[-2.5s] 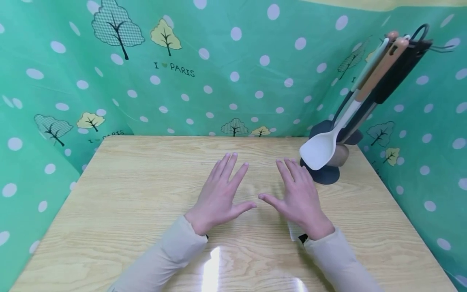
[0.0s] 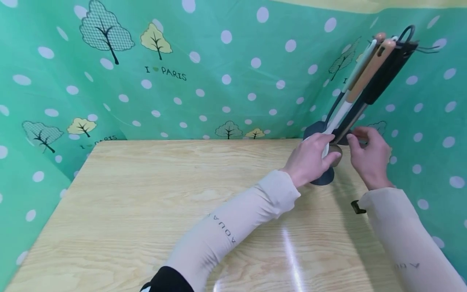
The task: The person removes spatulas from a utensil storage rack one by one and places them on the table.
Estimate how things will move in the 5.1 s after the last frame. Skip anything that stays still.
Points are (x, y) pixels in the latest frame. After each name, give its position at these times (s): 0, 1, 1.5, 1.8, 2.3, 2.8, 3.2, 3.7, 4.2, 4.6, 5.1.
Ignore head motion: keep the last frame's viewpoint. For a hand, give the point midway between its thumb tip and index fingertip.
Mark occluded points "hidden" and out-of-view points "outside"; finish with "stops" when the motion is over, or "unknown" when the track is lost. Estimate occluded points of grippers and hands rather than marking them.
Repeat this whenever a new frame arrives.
black utensil rack: (346, 128) (346, 126) (347, 125) (348, 125) (343, 126) (339, 125) (335, 125) (332, 126) (327, 127) (325, 127) (319, 132)
metal spatula with black handle: (363, 109) (362, 108) (362, 108) (363, 107) (358, 108) (352, 109) (348, 109) (344, 111) (339, 112) (337, 112) (331, 118)
white spatula with wooden handle: (345, 108) (346, 107) (346, 107) (347, 107) (343, 107) (338, 108) (333, 108) (329, 109) (325, 110) (322, 111) (316, 116)
left hand: (336, 144) (333, 126) (334, 127) (335, 128) (331, 128) (325, 128) (322, 129) (318, 130) (313, 132) (311, 131) (305, 136)
right hand: (353, 130) (349, 122) (345, 123) (344, 124) (340, 124) (335, 125) (332, 126) (329, 128) (324, 129) (323, 130) (317, 135)

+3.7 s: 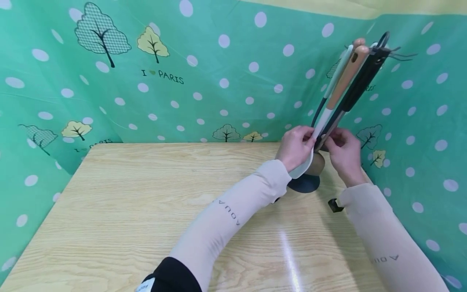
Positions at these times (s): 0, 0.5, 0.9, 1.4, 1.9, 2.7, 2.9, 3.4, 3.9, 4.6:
black utensil rack: (329, 130) (324, 131) (322, 131) (317, 136) (313, 136) (305, 136) (302, 136) (299, 136) (295, 135) (292, 136)
metal spatula with black handle: (341, 115) (336, 116) (334, 116) (328, 122) (323, 122) (315, 123) (313, 124) (307, 123) (301, 123) (295, 124)
white spatula with wooden handle: (326, 114) (322, 114) (319, 115) (313, 119) (308, 119) (300, 119) (297, 119) (292, 119) (286, 118) hidden
left hand: (315, 134) (311, 136) (308, 135) (302, 140) (297, 140) (289, 140) (286, 140) (282, 140) (276, 141) unknown
right hand: (326, 131) (321, 133) (320, 134) (314, 139) (310, 140) (304, 142) (302, 142) (296, 142) (290, 144) (285, 147)

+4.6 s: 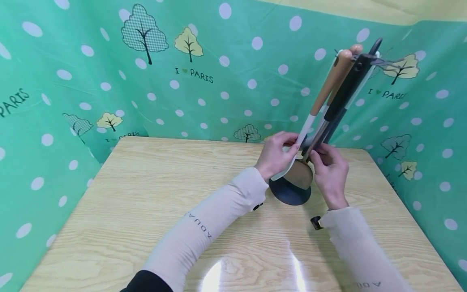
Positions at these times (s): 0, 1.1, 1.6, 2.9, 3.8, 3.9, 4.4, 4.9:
black utensil rack: (320, 136) (313, 136) stops
metal spatula with black handle: (324, 124) (314, 124) (314, 124) (311, 122) stops
right hand: (312, 147) (303, 148) stops

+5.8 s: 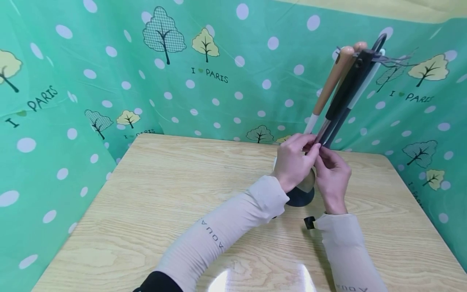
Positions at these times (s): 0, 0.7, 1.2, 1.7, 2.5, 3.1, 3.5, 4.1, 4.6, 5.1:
metal spatula with black handle: (327, 123) (328, 122) (326, 124) (323, 124) (313, 146) (292, 156) (265, 155) (228, 152) (201, 151) (171, 149)
left hand: (317, 142) (319, 142) (317, 145) (315, 144) (305, 166) (283, 176) (256, 176) (220, 173) (195, 172) (166, 168)

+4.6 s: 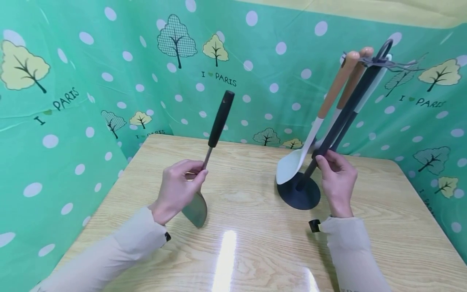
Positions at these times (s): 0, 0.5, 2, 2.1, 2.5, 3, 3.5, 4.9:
metal spatula with black handle: (209, 151) (181, 148) (144, 164) (143, 165) (142, 168) (142, 170) (141, 172) (142, 175)
left hand: (203, 171) (176, 166) (140, 169) (139, 170) (137, 171) (136, 175) (134, 178) (131, 177)

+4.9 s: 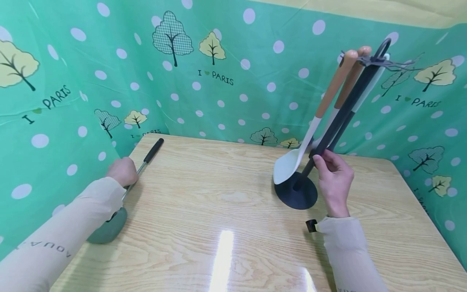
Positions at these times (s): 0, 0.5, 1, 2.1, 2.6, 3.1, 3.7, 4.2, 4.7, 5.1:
left hand: (126, 178) (127, 176) (147, 166) (199, 167) (217, 164) (241, 162) (274, 154) (300, 148) (310, 138) (315, 137)

